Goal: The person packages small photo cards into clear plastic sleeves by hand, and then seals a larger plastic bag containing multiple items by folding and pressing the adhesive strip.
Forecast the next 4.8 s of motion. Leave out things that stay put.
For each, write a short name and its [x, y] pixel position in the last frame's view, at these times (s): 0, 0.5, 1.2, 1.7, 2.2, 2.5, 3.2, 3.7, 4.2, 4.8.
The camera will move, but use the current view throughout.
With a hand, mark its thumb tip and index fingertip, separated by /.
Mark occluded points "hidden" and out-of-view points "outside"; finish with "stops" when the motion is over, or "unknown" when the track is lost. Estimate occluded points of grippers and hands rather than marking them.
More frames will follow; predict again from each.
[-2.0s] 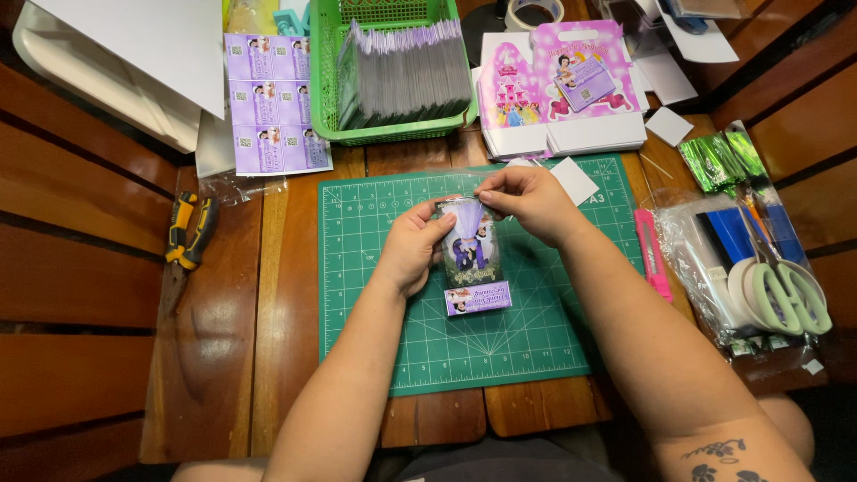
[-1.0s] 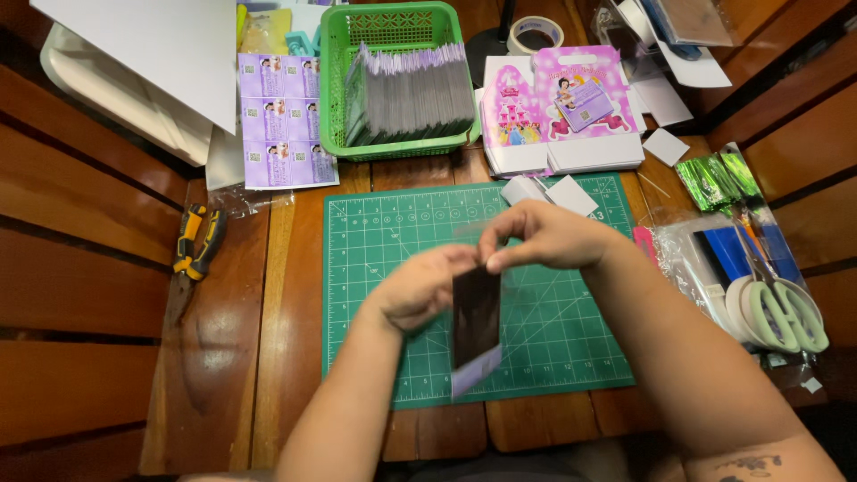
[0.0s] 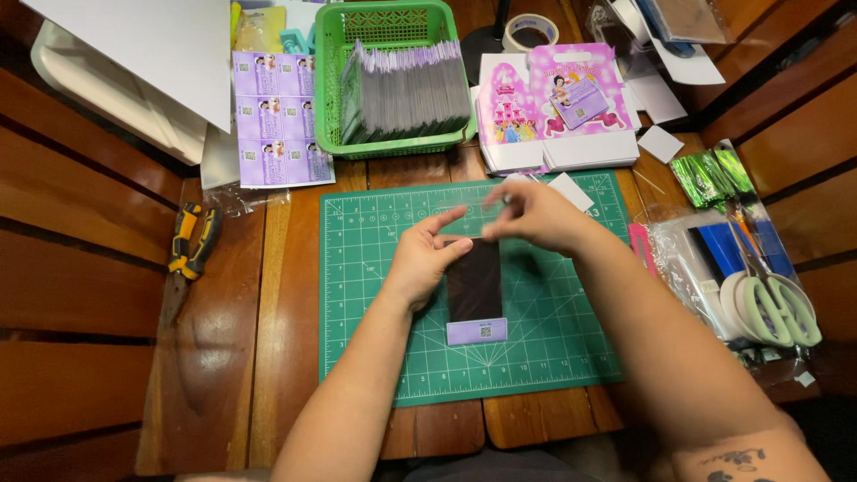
photo card in clear sleeve with purple header: [475, 289] [475, 292] [474, 299] [466, 309] [467, 293] [471, 287] [473, 290] [475, 294] [466, 274] [462, 272]
left hand: [470, 245]/[463, 212] [472, 248]/[465, 215] [478, 257]/[472, 221] [468, 266]/[464, 230] [460, 249]/[455, 214] [467, 245]/[461, 208] [474, 250]/[470, 217] [471, 250]/[469, 219] [448, 227]/[441, 200] [442, 223]/[438, 206]
right hand: [480, 243]/[482, 211] [468, 215]/[470, 211] [479, 205]/[487, 211] [549, 166]/[557, 170] [586, 167]/[583, 154] [499, 212]/[491, 222] [483, 201]/[485, 201] [495, 190]/[492, 196] [484, 297]/[481, 282] [470, 305]/[473, 285]

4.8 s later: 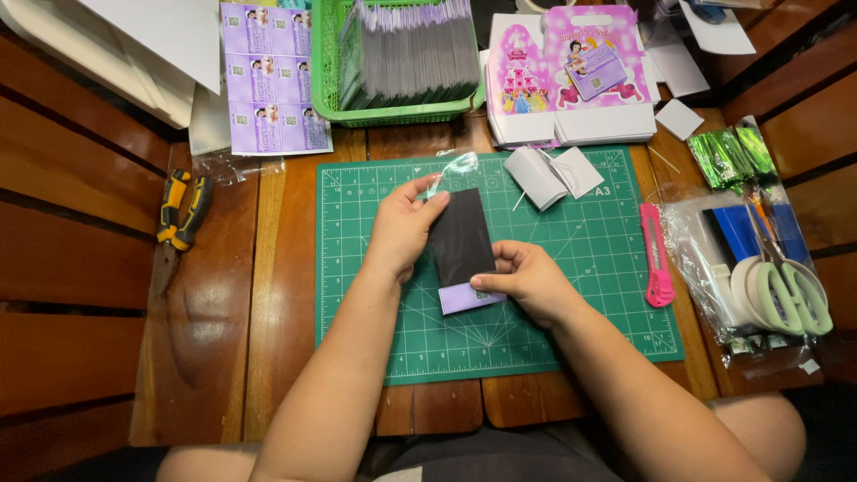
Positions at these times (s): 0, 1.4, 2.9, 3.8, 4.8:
photo card in clear sleeve with purple header: [463, 250] [477, 259] [491, 272] stops
left hand: [443, 198]/[439, 179] [464, 220]/[465, 196] [453, 219]/[458, 210] [452, 215]/[458, 206] [449, 224]/[449, 224]
right hand: [470, 284]/[474, 263] [497, 198]/[493, 189] [496, 210]/[496, 201] [502, 211]/[498, 198] [505, 221]/[497, 210]

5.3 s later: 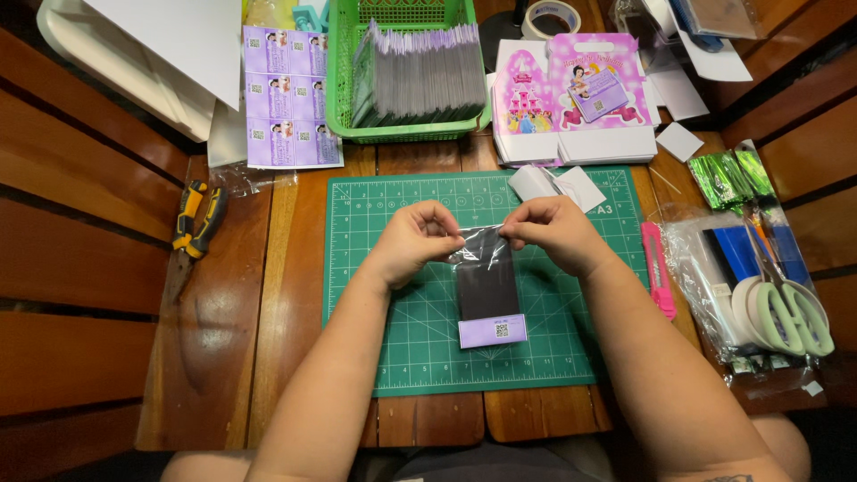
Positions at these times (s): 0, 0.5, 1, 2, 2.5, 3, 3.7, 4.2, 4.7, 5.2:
photo card in clear sleeve with purple header: [489, 285] [491, 283] [484, 276] [487, 272] [479, 268] [484, 267] [492, 263] [491, 260] [490, 254] [490, 243]
left hand: [465, 244]/[458, 233] [463, 243]/[468, 231] [458, 237]/[475, 230] [469, 247]/[474, 224] [480, 238]/[474, 219] [481, 253]/[478, 219] [473, 264]/[472, 214] [466, 251]/[457, 209] [466, 239]/[457, 233] [470, 226]/[464, 227]
right hand: [506, 232]/[502, 230] [505, 239]/[504, 228] [503, 240]/[501, 225] [502, 252]/[498, 226] [500, 248]/[500, 228] [500, 242]/[497, 226] [495, 246]/[493, 224] [494, 242]/[494, 217] [492, 240]/[495, 216] [487, 232]/[490, 211]

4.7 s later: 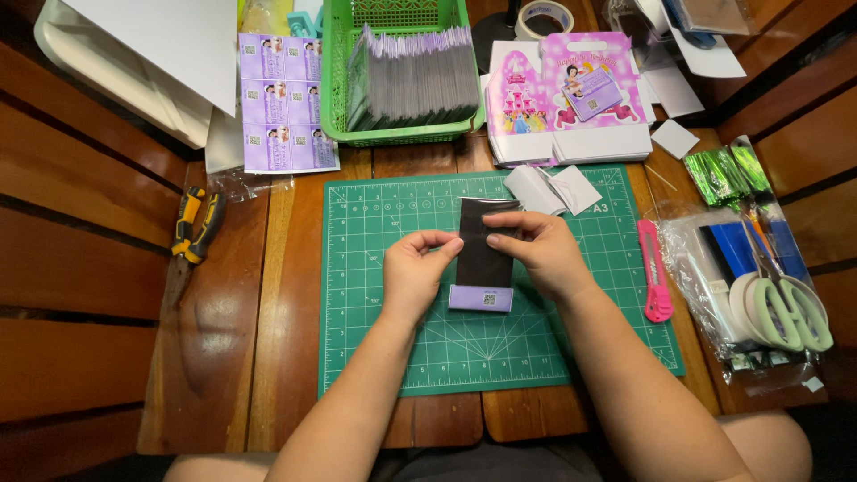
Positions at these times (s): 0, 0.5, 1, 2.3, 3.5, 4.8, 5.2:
left hand: [461, 240]/[452, 235] [465, 228]/[459, 229] [454, 230]/[446, 238] [453, 234]/[451, 238] [451, 208]/[453, 216] [472, 241]/[470, 178] [463, 256]/[446, 205]
right hand: [487, 241]/[489, 217] [481, 233]/[483, 212] [481, 232]/[479, 213] [481, 238]/[481, 214] [471, 241]/[481, 226] [504, 240]/[509, 206] [555, 246]/[568, 205]

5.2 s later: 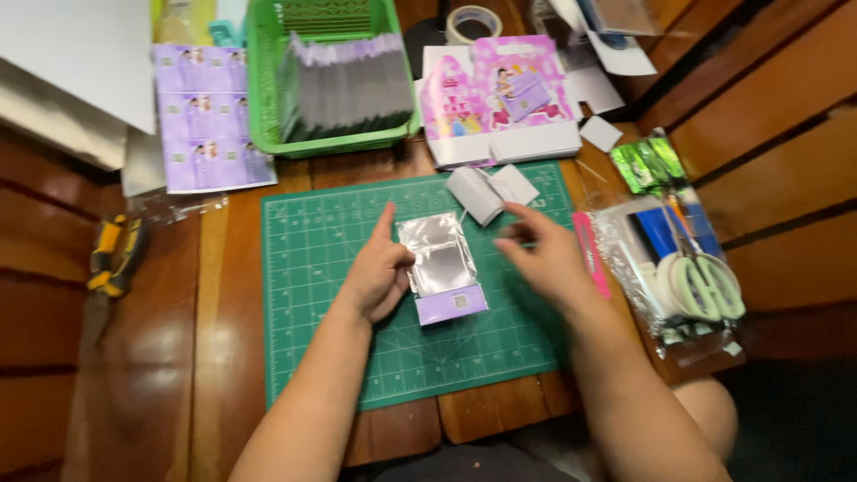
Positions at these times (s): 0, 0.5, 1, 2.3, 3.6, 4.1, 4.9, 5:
photo card in clear sleeve with purple header: [442, 266] [428, 257] [409, 273] [408, 279] [423, 232] [497, 277] [496, 235] [475, 220]
scissors with pale green handles: [696, 264] [694, 262] [672, 249] [495, 246] [717, 262] [703, 277] stops
left hand: [412, 259]/[392, 210] [423, 239]/[417, 229] [417, 243]/[423, 238] [427, 254]/[422, 248] [426, 236]/[424, 220] [484, 307]/[487, 316] [357, 245]/[363, 228] [366, 236]/[373, 222]
right hand: [499, 243]/[507, 202] [698, 296]/[711, 264] [657, 267]/[671, 211] [524, 266]/[502, 231] [715, 284]/[726, 256] [555, 227]/[543, 207] [497, 206]/[502, 207] [484, 214]/[487, 208]

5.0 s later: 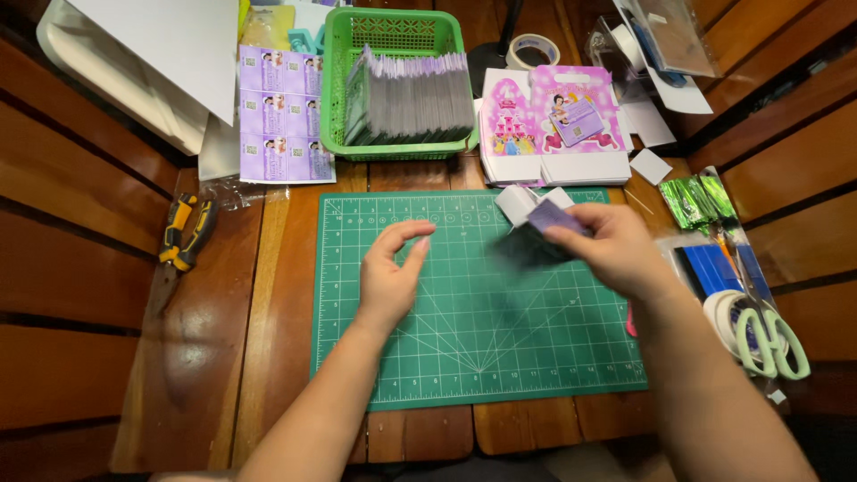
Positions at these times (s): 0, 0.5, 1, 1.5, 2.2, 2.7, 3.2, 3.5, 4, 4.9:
photo card in clear sleeve with purple header: [533, 238] [452, 270] [440, 270] [442, 269] [441, 273] [441, 273] [442, 273] [441, 276] [444, 273] [444, 267]
left hand: [424, 242]/[434, 229] [434, 264]/[430, 229] [467, 284]/[472, 245] [472, 283]/[458, 246] [430, 293]/[420, 255] [477, 283]/[484, 243] [441, 292]/[433, 257] [418, 301]/[413, 262] [402, 295]/[394, 260] [472, 299]/[469, 262]
right hand: [543, 233]/[546, 228] [487, 259]/[500, 220] [476, 272]/[465, 266] [471, 273]/[463, 265] [470, 275]/[463, 267] [476, 275]/[472, 274] [470, 276]/[463, 266] [464, 271]/[462, 268] [407, 293]/[404, 255] [476, 271]/[491, 244]

